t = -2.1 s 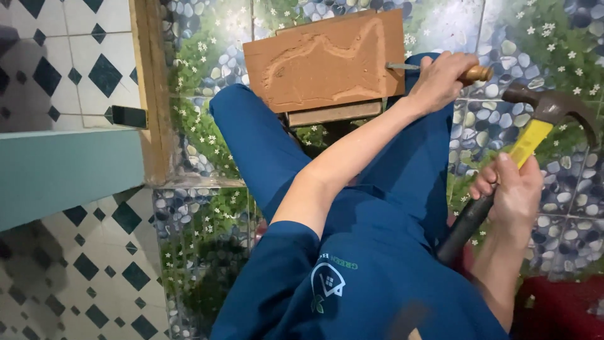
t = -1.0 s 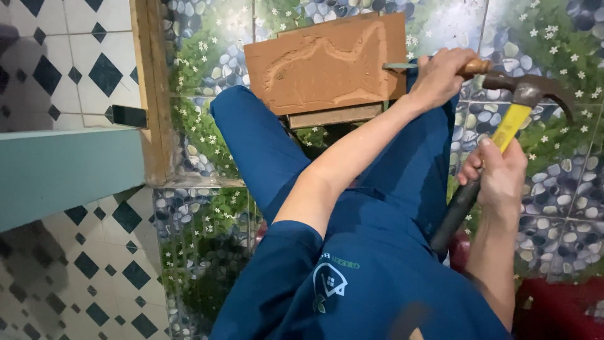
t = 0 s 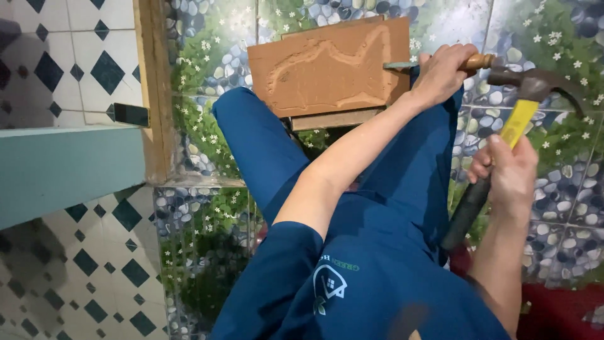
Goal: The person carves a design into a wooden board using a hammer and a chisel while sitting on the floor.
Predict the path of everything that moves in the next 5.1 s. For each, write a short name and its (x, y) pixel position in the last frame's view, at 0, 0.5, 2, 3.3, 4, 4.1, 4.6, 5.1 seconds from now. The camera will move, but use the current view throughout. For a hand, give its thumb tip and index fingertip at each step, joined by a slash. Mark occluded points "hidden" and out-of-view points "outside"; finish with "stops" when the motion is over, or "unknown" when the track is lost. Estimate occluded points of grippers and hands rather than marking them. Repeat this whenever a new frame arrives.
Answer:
claw hammer with yellow and black handle: (507, 142) (512, 142) (515, 127) (507, 120) (516, 125) (521, 122) (513, 131) (503, 130)
chisel with wooden handle: (441, 63) (443, 62) (443, 52) (443, 51) (444, 49) (443, 50) (445, 52) (439, 52)
left hand: (465, 68)/(475, 62) (470, 69)/(483, 51) (468, 57)/(480, 42) (471, 56)/(481, 41) (472, 55)/(481, 46) (470, 56)/(480, 43) (478, 56)/(484, 49) (463, 60)/(477, 43)
right hand: (494, 138)/(496, 137) (500, 137)/(503, 137) (503, 122)/(506, 122) (494, 115)/(497, 112) (504, 121)/(507, 120) (508, 117)/(514, 116) (498, 126)/(502, 125) (490, 126)/(493, 128)

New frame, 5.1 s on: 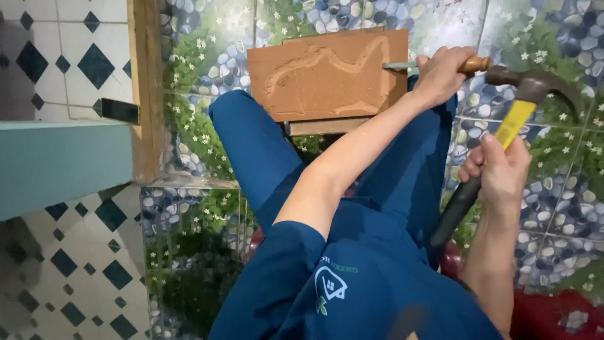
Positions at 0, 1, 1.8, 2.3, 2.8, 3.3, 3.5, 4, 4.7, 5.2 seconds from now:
claw hammer with yellow and black handle: (501, 142) (515, 131) (505, 130) (484, 133) (505, 129) (481, 171) (482, 175) (483, 184) (490, 175) (488, 170)
chisel with wooden handle: (439, 64) (442, 61) (444, 58) (438, 57) (437, 57) (437, 65) (410, 55) (343, 46) (347, 59) (355, 118)
left hand: (461, 73)/(475, 57) (468, 70)/(480, 61) (469, 66)/(479, 61) (459, 62)/(474, 54) (463, 64)/(471, 59) (472, 69)/(472, 65) (442, 67)/(436, 60) (378, 48)/(377, 19) (366, 68)/(385, 37) (375, 123)/(385, 96)
right hand: (489, 138)/(491, 139) (503, 127)/(506, 126) (492, 125)/(493, 123) (473, 131)/(472, 133) (492, 123)/(495, 123) (473, 163)/(475, 167) (473, 165)/(474, 168) (475, 172)/(477, 174) (481, 167)/(483, 169) (479, 161)/(481, 162)

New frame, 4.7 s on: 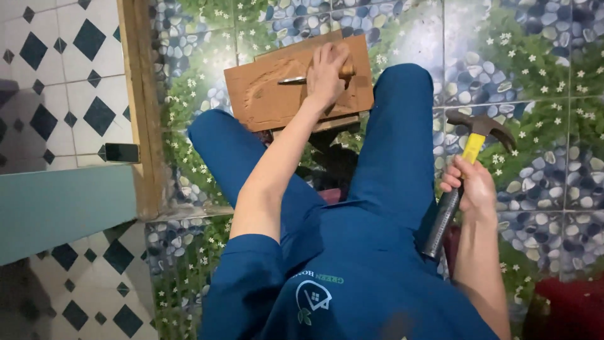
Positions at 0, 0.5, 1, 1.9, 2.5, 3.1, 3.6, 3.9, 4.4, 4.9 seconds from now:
chisel with wooden handle: (317, 77) (332, 128) (326, 87) (334, 100) (334, 140) (338, 138) (339, 136) (340, 136) (343, 137) (345, 150)
left hand: (336, 82)/(348, 53) (351, 131)/(355, 104) (343, 84)/(350, 51) (350, 97)/(351, 77) (349, 133)/(344, 106) (353, 132)/(353, 98) (354, 133)/(354, 104) (357, 132)/(355, 122) (357, 135)/(356, 103) (359, 151)/(356, 146)
right hand: (457, 157)/(458, 159) (453, 153)/(455, 153) (454, 154)/(455, 155) (457, 163)/(458, 166) (456, 160)/(456, 161) (458, 161)/(459, 162) (456, 160)/(458, 160) (456, 160)/(457, 160) (456, 159)/(458, 160) (449, 146)/(452, 151)

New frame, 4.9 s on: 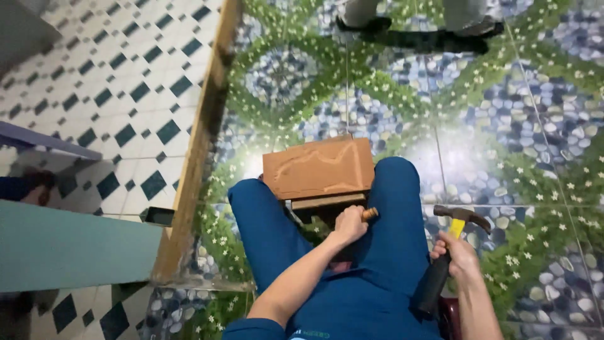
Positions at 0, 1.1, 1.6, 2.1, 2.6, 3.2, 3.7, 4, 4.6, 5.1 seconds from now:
claw hammer with yellow and black handle: (452, 242) (440, 221) (423, 207) (434, 214) (442, 240) (440, 225) (448, 218) (441, 219) (439, 214) (448, 217)
chisel with wooden handle: (351, 222) (347, 208) (336, 195) (356, 198) (386, 201) (390, 173) (400, 172) (397, 170) stops
left hand: (363, 224)/(361, 219) (358, 213)/(357, 208) (347, 200)/(343, 199) (367, 203)/(368, 197) (406, 209)/(404, 202) (411, 183)/(409, 169) (416, 180)/(416, 167) (414, 179)/(415, 161) stops
right hand: (441, 232)/(444, 236) (432, 212)/(433, 214) (417, 198)/(416, 201) (428, 206)/(426, 208) (441, 235)/(434, 235) (434, 223)/(431, 221) (440, 216)/(437, 215) (435, 217)/(432, 217) (433, 212)/(430, 213) (441, 214)/(439, 213)

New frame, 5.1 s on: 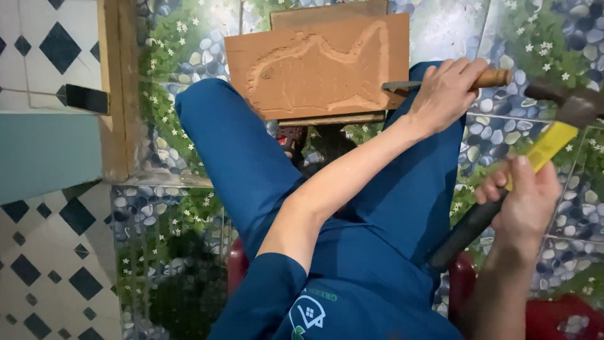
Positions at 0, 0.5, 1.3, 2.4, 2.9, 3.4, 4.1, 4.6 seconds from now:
claw hammer with yellow and black handle: (531, 164) (531, 159) (527, 156) (529, 158) (516, 160) (526, 157) (523, 168) (530, 165)
left hand: (474, 91)/(485, 65) (471, 90)/(482, 68) (471, 90)/(483, 66) (478, 93)/(490, 68) (473, 89)/(481, 68) (474, 87)/(482, 67) (474, 102)/(487, 75) (470, 97)/(478, 76)
right hand: (521, 157)/(516, 155) (520, 150)/(519, 153) (509, 149)/(511, 149) (513, 154)/(515, 155) (503, 155)/(500, 154) (512, 150)/(511, 151) (511, 161)/(510, 160) (515, 160)/(516, 158)

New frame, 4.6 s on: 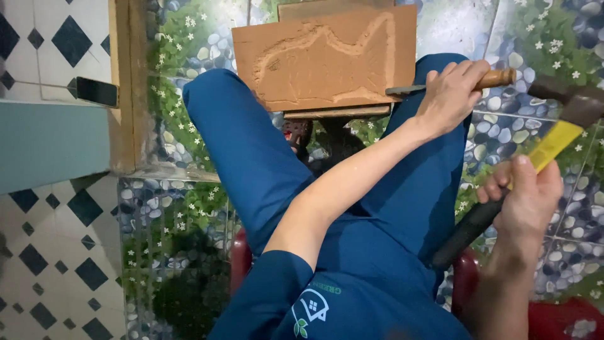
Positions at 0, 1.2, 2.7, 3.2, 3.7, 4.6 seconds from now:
right hand: (521, 157)/(522, 156) (521, 159)/(521, 156) (509, 161)/(512, 158) (522, 159)/(522, 159) (536, 157)/(537, 160) (510, 161)/(511, 159)

